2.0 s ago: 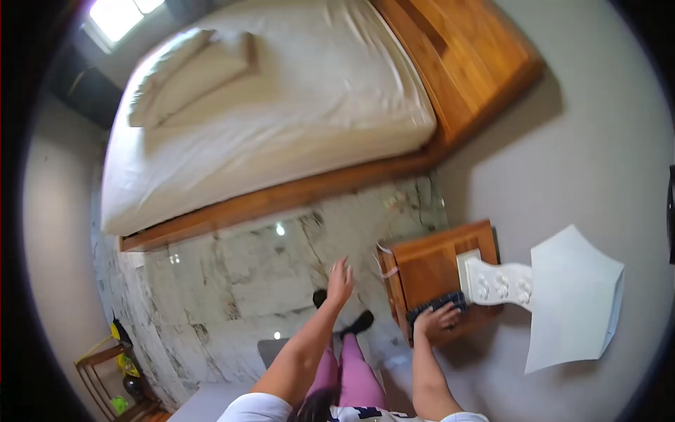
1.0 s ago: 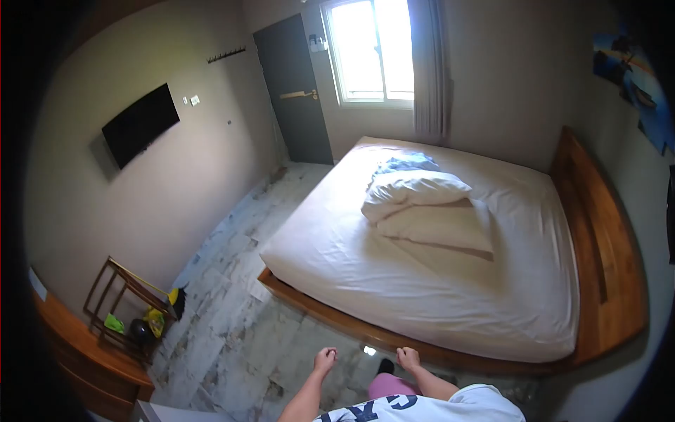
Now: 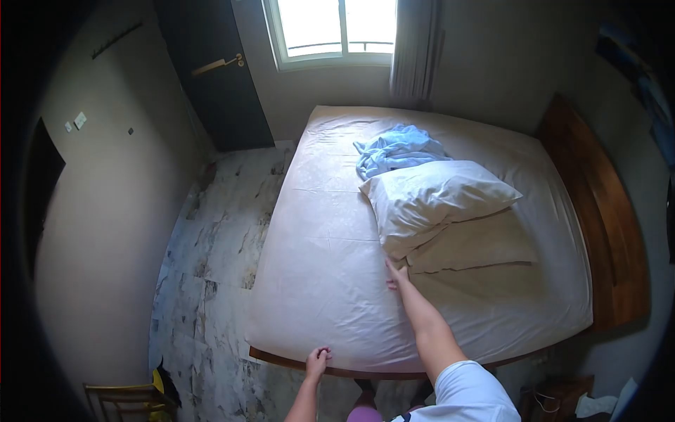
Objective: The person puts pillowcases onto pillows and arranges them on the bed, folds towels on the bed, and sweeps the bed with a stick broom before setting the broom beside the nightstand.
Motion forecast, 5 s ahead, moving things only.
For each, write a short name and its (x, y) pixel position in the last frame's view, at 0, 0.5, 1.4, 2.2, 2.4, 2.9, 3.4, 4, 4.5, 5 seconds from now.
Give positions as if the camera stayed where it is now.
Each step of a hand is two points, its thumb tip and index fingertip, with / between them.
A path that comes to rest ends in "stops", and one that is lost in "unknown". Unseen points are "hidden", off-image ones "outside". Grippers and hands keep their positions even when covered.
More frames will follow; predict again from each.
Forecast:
cream pillow: (438, 198) (443, 185) (528, 272) (544, 326) (543, 331) (591, 325) (594, 365) (637, 237) (584, 263) (579, 272)
left hand: (324, 351)/(327, 348) (328, 351)/(331, 348) (473, 336)/(472, 316) (519, 343)/(526, 324) (526, 342)/(534, 327) (617, 317)/(618, 299) (635, 321)/(635, 311) (655, 223)/(657, 215) (573, 299)/(574, 295) (558, 328)/(560, 327)
right hand: (385, 259)/(398, 267) (421, 183)/(418, 189) (592, 315)/(581, 307) (600, 358)/(593, 362) (587, 365)/(582, 368) (633, 362)/(629, 362) unknown

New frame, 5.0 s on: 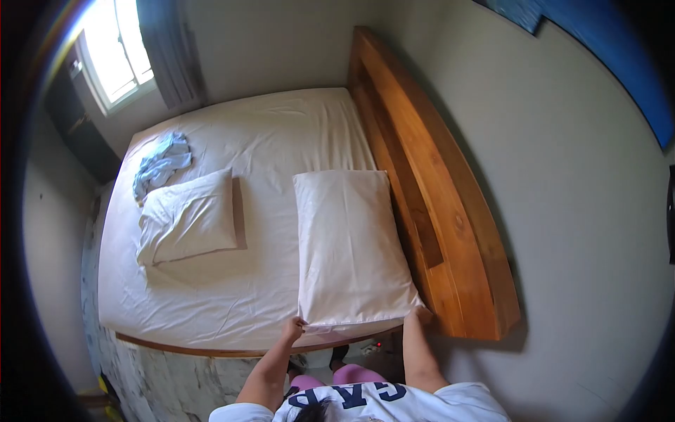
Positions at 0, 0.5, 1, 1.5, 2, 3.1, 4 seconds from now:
cream pillow: (190, 218) (190, 218) (190, 218) (196, 215) (171, 215) (223, 253) (209, 262)
left hand: (299, 328)/(306, 326) (298, 331)/(298, 326) (228, 345)/(230, 342) (205, 369)/(206, 366) (173, 324)/(189, 319) (146, 294)/(140, 283) (133, 330)/(120, 322)
right hand: (421, 308)/(420, 311) (346, 273)/(354, 263) (255, 257)/(261, 259) (218, 222)/(234, 226) (150, 210)/(149, 209) (241, 250)/(234, 214) (224, 220)/(222, 208)

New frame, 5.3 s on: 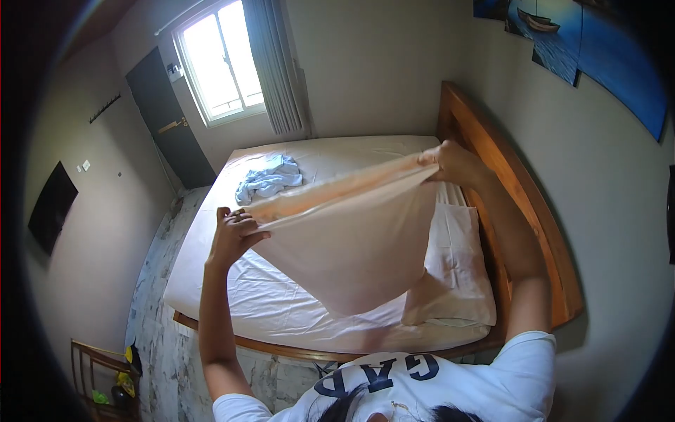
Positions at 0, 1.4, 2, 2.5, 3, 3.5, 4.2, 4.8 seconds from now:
cream pillow: (456, 264) (456, 264) (456, 264) (456, 264) (456, 264) (443, 257) (456, 246) (455, 242)
cream pillow: (348, 243) (400, 201) (426, 131) (453, 166) (446, 170) stops
left hand: (268, 238)/(253, 234) (366, 190)/(345, 170) (419, 112)/(418, 109) (446, 188)/(449, 180) (439, 207)/(441, 199) (430, 271)/(423, 269) (427, 274)/(427, 272) (431, 272)/(429, 268)
right hand: (422, 176)/(417, 159) (444, 259)/(467, 240) (436, 267)/(457, 251) (445, 264)/(451, 260) (436, 265)/(455, 253) (461, 263)/(477, 247) (491, 253)/(496, 257) (493, 253)/(496, 254)

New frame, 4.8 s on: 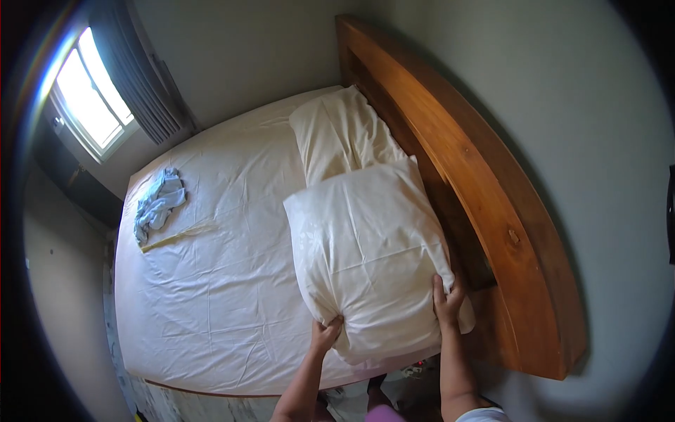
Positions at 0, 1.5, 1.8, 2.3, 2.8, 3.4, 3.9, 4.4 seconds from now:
cream pillow: (371, 258) (369, 252) (368, 232) (368, 232) (368, 232) (360, 261) (345, 277) (335, 278)
left hand: (341, 317)/(339, 308) (303, 199)/(299, 198) (307, 180)/(301, 187) (305, 175)/(299, 184) (317, 177)/(312, 186) (354, 317)/(339, 315) (347, 369)/(344, 367) (212, 402)/(214, 401)
right hand: (435, 277)/(441, 273) (425, 204)/(425, 181) (425, 200)/(418, 191) (423, 198)/(419, 200) (423, 199)/(419, 201) (418, 210)/(419, 200) unknown

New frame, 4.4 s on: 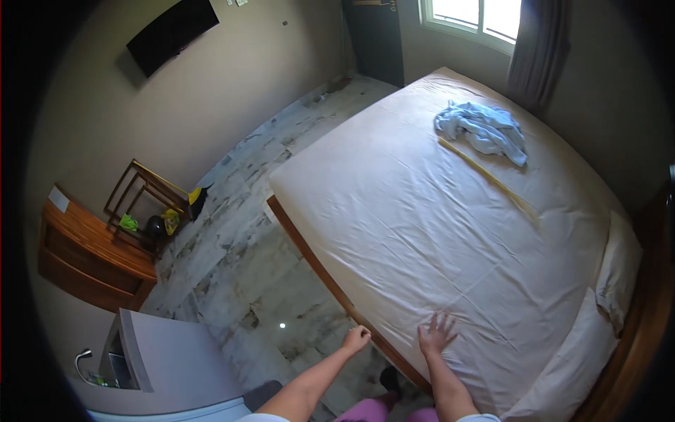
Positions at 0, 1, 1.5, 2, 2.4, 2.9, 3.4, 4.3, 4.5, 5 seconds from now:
stick broom: (488, 177) (488, 177) (488, 177) (488, 177) (488, 177) (488, 177) (488, 177) (441, 285) (349, 324) (364, 276)
left hand: (370, 334)/(368, 333) (305, 232)/(311, 235) (290, 225)/(287, 233) (385, 202)/(393, 192) (405, 233)/(420, 225) (402, 229)/(417, 223) (428, 200)/(433, 198) (395, 224)/(397, 229) (344, 248)/(345, 252) (346, 213)/(347, 227)
right hand: (418, 329)/(437, 312) (303, 220)/(309, 205) (303, 215)/(311, 203) (372, 244)/(393, 253) (373, 247)/(394, 256) (371, 262)/(379, 275) (345, 259)/(348, 275) (359, 230)/(364, 239) (344, 260)/(358, 260) (350, 235)/(357, 234)

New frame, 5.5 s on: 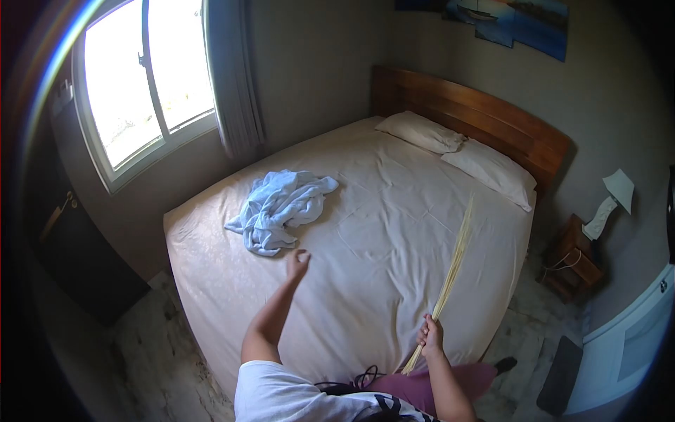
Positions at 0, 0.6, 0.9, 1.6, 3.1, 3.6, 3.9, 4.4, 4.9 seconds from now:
stick broom: (446, 287) (409, 274) (408, 277) (424, 291) (492, 321) stops
light blue towel: (282, 208) (287, 206) (288, 204) (360, 277) (492, 276) (508, 223) (489, 242) (523, 146) (464, 255)
light blue towel: hidden hidden hidden (304, 242) (407, 321) stops
left hand: (309, 255)/(304, 251) (267, 221)/(242, 216) (265, 222)/(245, 215) (325, 326)/(349, 314) (493, 267)/(493, 247) (399, 134)/(402, 123) (420, 133)/(416, 127) (411, 56)/(418, 46) (369, 251)/(376, 249)
right hand: (430, 314)/(425, 317) (397, 311)/(400, 317) (398, 312)/(400, 318) (415, 323)/(416, 328) (558, 250)/(560, 239) (634, 198)/(640, 194) (590, 209)/(598, 205) (617, 197)/(627, 195) (512, 333)/(510, 329)

